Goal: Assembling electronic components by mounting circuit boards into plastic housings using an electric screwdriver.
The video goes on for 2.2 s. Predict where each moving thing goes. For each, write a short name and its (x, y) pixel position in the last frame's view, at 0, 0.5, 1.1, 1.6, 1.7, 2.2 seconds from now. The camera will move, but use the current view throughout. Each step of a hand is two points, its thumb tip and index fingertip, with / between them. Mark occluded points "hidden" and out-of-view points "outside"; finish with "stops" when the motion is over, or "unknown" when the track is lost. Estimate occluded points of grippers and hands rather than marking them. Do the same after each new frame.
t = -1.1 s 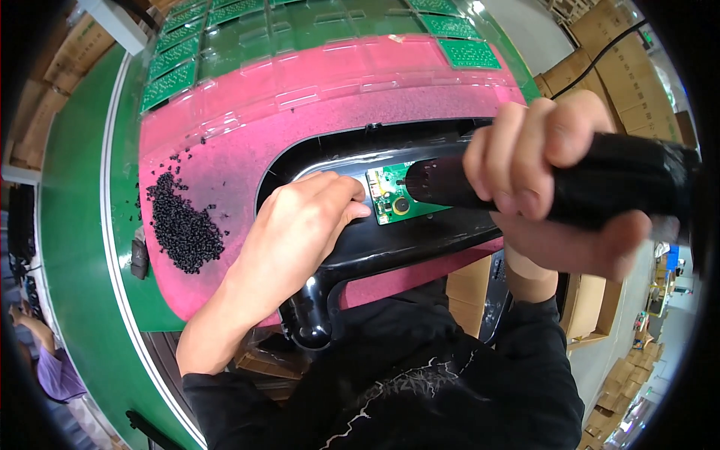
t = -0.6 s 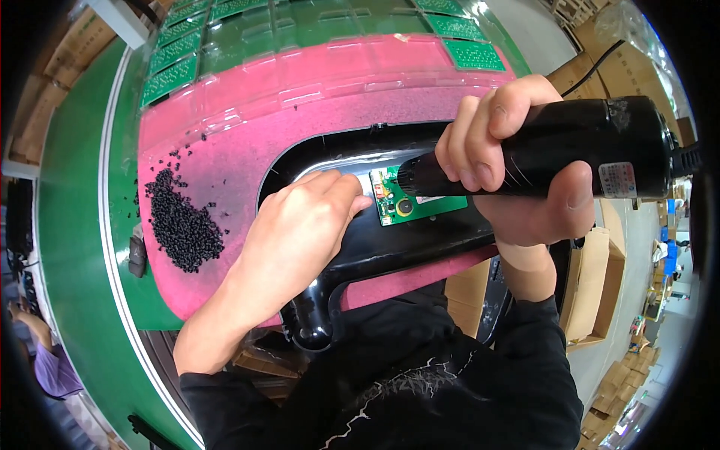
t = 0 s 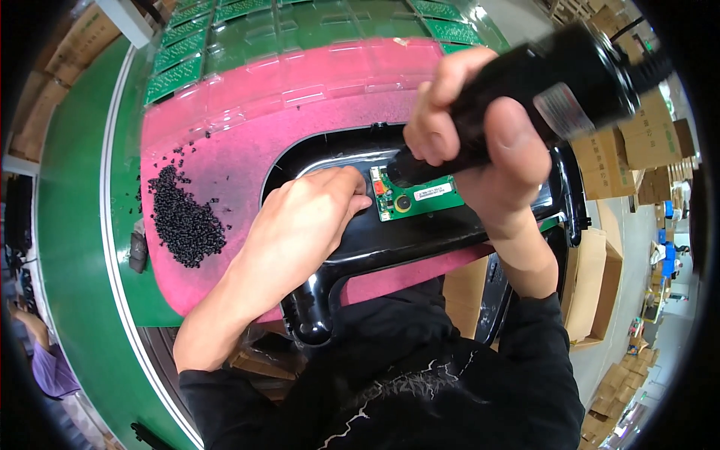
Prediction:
black electric screwdriver: (512, 99) (546, 213) (523, 192) (536, 221) (544, 224) (581, 194)
left hand: (358, 201)/(348, 194) (380, 223)/(377, 208) (370, 208)/(358, 199) (375, 227)/(367, 208) (378, 231)/(371, 212) (379, 236)/(383, 193)
right hand: (500, 116)/(431, 89) (658, 300)/(619, 195) (553, 250)/(472, 161) (628, 317)/(569, 188) (627, 328)/(596, 204) (649, 279)/(608, 173)

